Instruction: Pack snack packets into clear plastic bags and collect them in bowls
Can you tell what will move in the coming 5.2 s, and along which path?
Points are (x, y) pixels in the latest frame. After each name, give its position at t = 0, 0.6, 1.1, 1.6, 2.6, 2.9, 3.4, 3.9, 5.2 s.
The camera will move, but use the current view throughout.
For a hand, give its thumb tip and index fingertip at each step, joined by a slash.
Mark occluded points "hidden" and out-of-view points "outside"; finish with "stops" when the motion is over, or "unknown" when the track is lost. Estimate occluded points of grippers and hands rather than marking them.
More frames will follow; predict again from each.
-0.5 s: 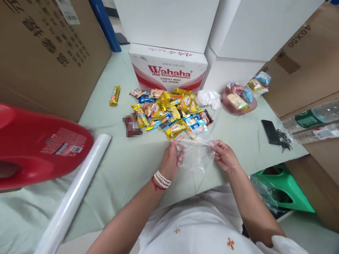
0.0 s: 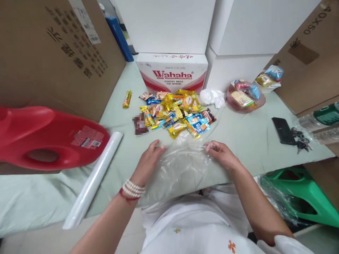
clear plastic bag: (183, 166) (200, 160) (185, 162) (191, 164) (188, 162) (188, 162) (188, 162) (188, 162) (181, 170)
left hand: (166, 148)/(163, 142) (192, 158)/(185, 150) (157, 142)/(154, 142) (176, 160)/(176, 147) (177, 161)/(175, 147) (177, 162)/(175, 147) (175, 161)/(175, 147) (175, 160)/(175, 148) (158, 187)/(166, 167)
right hand: (205, 149)/(207, 151) (207, 142)/(211, 144) (207, 146)/(210, 148) (213, 143)/(217, 145) (176, 108)/(185, 105) (183, 119)/(187, 115) (192, 115)/(196, 113) (193, 120)/(197, 112) (200, 175)/(192, 161)

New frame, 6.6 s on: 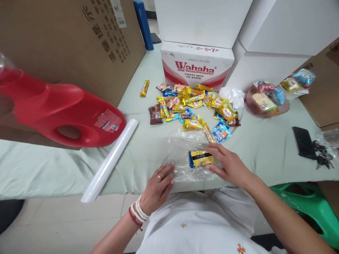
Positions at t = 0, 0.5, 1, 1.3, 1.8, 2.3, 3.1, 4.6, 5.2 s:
clear plastic bag: (190, 159) (195, 156) (191, 150) (190, 149) (190, 149) (195, 150) (196, 157) (199, 152) (203, 146)
blue and yellow snack packet: (201, 159) (201, 157) (201, 157) (201, 157) (201, 157) (202, 158) (199, 157) (200, 152) (203, 146)
left hand: (170, 181)/(175, 178) (169, 174)/(174, 174) (172, 151)/(170, 149) (173, 149)/(165, 132) (165, 150)/(163, 140) (191, 161)/(202, 154) (172, 161)/(178, 158) (193, 167)/(198, 163) (186, 153)/(184, 151)
right hand: (207, 167)/(203, 152) (222, 167)/(220, 168) (210, 140)/(209, 139) (202, 137)/(197, 126) (202, 136)/(201, 133) (201, 135)/(199, 135) (206, 167)/(197, 163) (192, 148)/(192, 149) (181, 158)/(181, 154)

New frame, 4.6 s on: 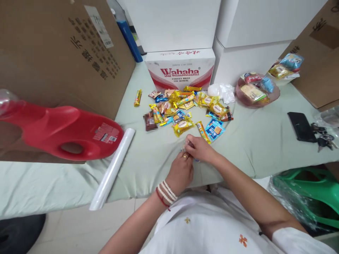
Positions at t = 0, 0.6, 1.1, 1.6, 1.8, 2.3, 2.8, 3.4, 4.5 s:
clear plastic bag: (190, 150) (192, 145) (262, 95) (266, 86) (265, 87) stops
blue and yellow snack packet: (192, 150) (193, 145) (262, 96) (266, 86) (266, 87) stops
clear plastic bag: hidden hidden hidden hidden hidden (237, 92) (200, 135) (198, 133) (194, 135)
left hand: (189, 165)/(195, 161) (179, 152)/(179, 151) unknown
right hand: (186, 147)/(186, 148) (177, 158)/(177, 154) (271, 94)/(272, 93) (278, 87)/(280, 85) (251, 86)/(249, 86) (234, 96)/(236, 99) (202, 138)/(206, 142) (210, 117)/(212, 120) (211, 136)/(212, 138)

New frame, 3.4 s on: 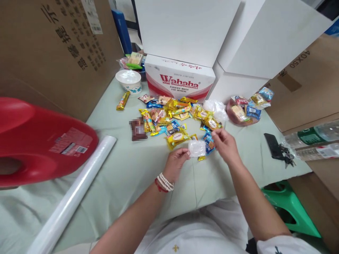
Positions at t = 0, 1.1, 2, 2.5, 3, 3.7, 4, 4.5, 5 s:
clear plastic bag: (197, 148) (194, 150) (181, 154) (208, 159) (197, 155) (199, 164) (195, 157) (199, 153) (201, 156)
left hand: (192, 152)/(190, 153) (185, 147)/(180, 148) (177, 142)/(174, 147) (193, 180)/(193, 180) (191, 151)/(190, 152) (197, 159)/(190, 159) (196, 157)/(191, 158) (194, 154)/(192, 157) (185, 152)/(182, 154)
right hand: (211, 133)/(211, 136) (209, 153)/(209, 154) (190, 157)/(189, 153) (216, 136)/(217, 139) (200, 141)/(201, 145) (196, 146)/(196, 142) (197, 147)/(197, 145) (207, 147)/(207, 147) (209, 149)/(209, 153)

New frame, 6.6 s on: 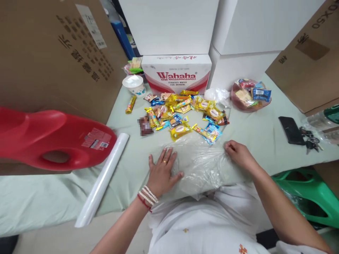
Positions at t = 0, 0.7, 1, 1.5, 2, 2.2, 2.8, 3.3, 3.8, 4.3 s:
clear plastic bag: (199, 165) (195, 169) (195, 169) (195, 169) (195, 167) (193, 164) (190, 159) (188, 154) (187, 157) (187, 161)
yellow cake packet: (180, 131) (189, 135) (192, 158) (191, 162) (195, 160) (195, 160) (195, 160) (195, 160) (193, 160) (190, 160)
left hand: (181, 172)/(178, 154) (179, 184)/(179, 155) (179, 182)/(178, 154) (174, 179)/(175, 154) (173, 185)/(177, 184) (168, 167)/(170, 170) (174, 174)/(177, 176) (171, 156)/(159, 145) (171, 154)/(170, 156) (171, 160)/(171, 160)
right hand: (226, 146)/(226, 148) (191, 133)/(183, 131) (191, 151)/(192, 148) (198, 168)/(190, 157) (223, 183)/(218, 180) (219, 158)/(219, 163) (212, 152)/(219, 157) (199, 142)/(196, 135) (195, 151)/(193, 152) (198, 169)/(187, 167)

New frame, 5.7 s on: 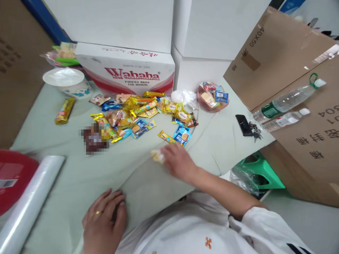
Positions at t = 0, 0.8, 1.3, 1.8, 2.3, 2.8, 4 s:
clear plastic bag: (158, 156) (202, 93) (204, 97) stops
yellow cake packet: (158, 156) (202, 93) (204, 97) stops
clear plastic bag: hidden hidden (190, 99) (161, 149) (156, 144) (150, 149) (157, 151)
left hand: (123, 203)/(125, 197) (126, 201)/(127, 198) (115, 206)/(117, 201) (154, 152)/(155, 144) (140, 148)/(143, 155) (154, 154)/(153, 156) (147, 151)/(153, 157)
right hand: (167, 156)/(160, 150) (204, 89)/(205, 89) (194, 103)/(193, 104) (165, 147)/(168, 145) (166, 143)/(169, 142) (161, 149)/(160, 149) (168, 154)/(173, 157)

